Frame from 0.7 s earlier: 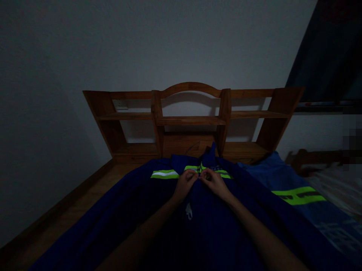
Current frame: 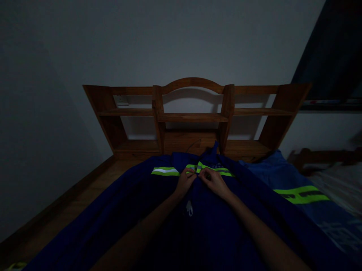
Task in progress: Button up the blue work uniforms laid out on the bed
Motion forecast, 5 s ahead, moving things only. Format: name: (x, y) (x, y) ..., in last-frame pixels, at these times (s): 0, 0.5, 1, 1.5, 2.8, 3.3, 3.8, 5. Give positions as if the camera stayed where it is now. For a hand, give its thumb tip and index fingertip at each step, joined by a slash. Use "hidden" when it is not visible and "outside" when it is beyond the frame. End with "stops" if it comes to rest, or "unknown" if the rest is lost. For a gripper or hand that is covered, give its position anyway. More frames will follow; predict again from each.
dark blue work jacket with reflective stripes: (194, 212) (194, 212) (194, 213) (194, 213) (189, 217) (192, 211) (192, 209) (198, 235)
right hand: (201, 176)/(200, 176) (201, 177)/(200, 178) (202, 177)/(199, 171) (203, 176)/(198, 170) (268, 196)/(274, 197) (269, 147)/(268, 148) (253, 167)/(255, 158) outside/(209, 257)

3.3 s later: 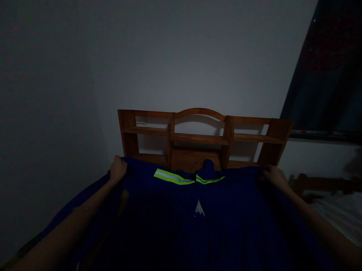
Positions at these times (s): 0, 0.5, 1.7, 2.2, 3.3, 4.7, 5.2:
dark blue work jacket with reflective stripes: (198, 224) (197, 224) (204, 243) (202, 233) (202, 217) (200, 223) (201, 223)
left hand: (124, 160)/(122, 160) (137, 180)/(136, 180) outside (200, 218)/(196, 210) (197, 199)/(200, 200) (201, 205)/(201, 203) (203, 204)/(199, 202)
right hand: (264, 170)/(264, 171) (252, 187)/(253, 179) outside/(214, 262) (211, 216)/(205, 217) (206, 199)/(202, 198) (205, 202)/(205, 202) (203, 203)/(205, 203)

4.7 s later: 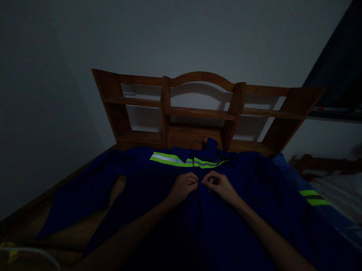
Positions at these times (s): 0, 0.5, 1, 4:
dark blue work jacket with reflective stripes: (198, 203) (198, 203) (199, 204) (202, 232)
left hand: (200, 185)/(199, 182) (201, 183)/(198, 181) (201, 179)/(199, 181) (203, 237)/(204, 229)

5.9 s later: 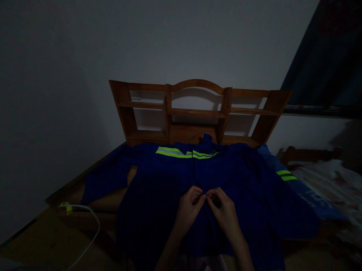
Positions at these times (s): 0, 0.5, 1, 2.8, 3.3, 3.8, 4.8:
left hand: (205, 196)/(204, 195) (201, 197)/(200, 193) (202, 195)/(201, 190) (204, 246)/(205, 237) unknown
right hand: (210, 197)/(208, 197) (208, 198)/(204, 197) (208, 192)/(207, 195) (207, 252)/(209, 240) (211, 253)/(212, 246) (217, 235)/(223, 234) (221, 227)/(218, 229)

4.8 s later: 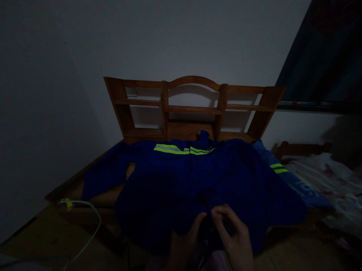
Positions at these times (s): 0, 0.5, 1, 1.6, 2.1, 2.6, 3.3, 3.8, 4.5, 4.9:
left hand: (200, 230)/(200, 215) (201, 233)/(201, 215) (205, 216)/(197, 207) (203, 212)/(197, 208) (205, 210)/(197, 203) (195, 207)/(195, 196) (190, 186)/(191, 185) (185, 191)/(189, 178) (158, 184)/(154, 183) (188, 202)/(187, 198)
right hand: (215, 214)/(212, 217) (214, 216)/(213, 217) (217, 220)/(214, 218) (216, 221)/(215, 221) (214, 205)/(212, 210) (204, 156)/(205, 157) (202, 181)/(197, 177) (217, 174)/(220, 173) (221, 177)/(222, 174) (223, 176)/(222, 172)

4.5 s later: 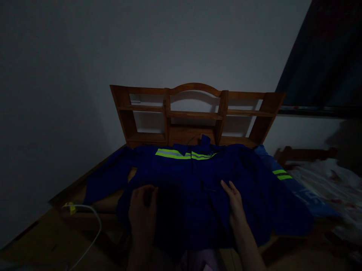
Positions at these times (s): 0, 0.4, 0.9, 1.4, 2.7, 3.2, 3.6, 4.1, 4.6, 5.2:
left hand: (159, 190)/(155, 189) (189, 209)/(188, 204) (187, 202)/(182, 194) (201, 191)/(203, 199) (199, 204)/(202, 210) (198, 204)/(199, 216) (198, 205)/(198, 207) (197, 204)/(198, 207) (197, 204)/(196, 214) (198, 206)/(198, 210)
right hand: (222, 183)/(224, 180) (225, 182)/(224, 178) (224, 184)/(225, 179) (216, 190)/(218, 187) (205, 200)/(205, 201) (203, 202)/(204, 199) (204, 206)/(202, 202) (205, 204)/(201, 205) stops

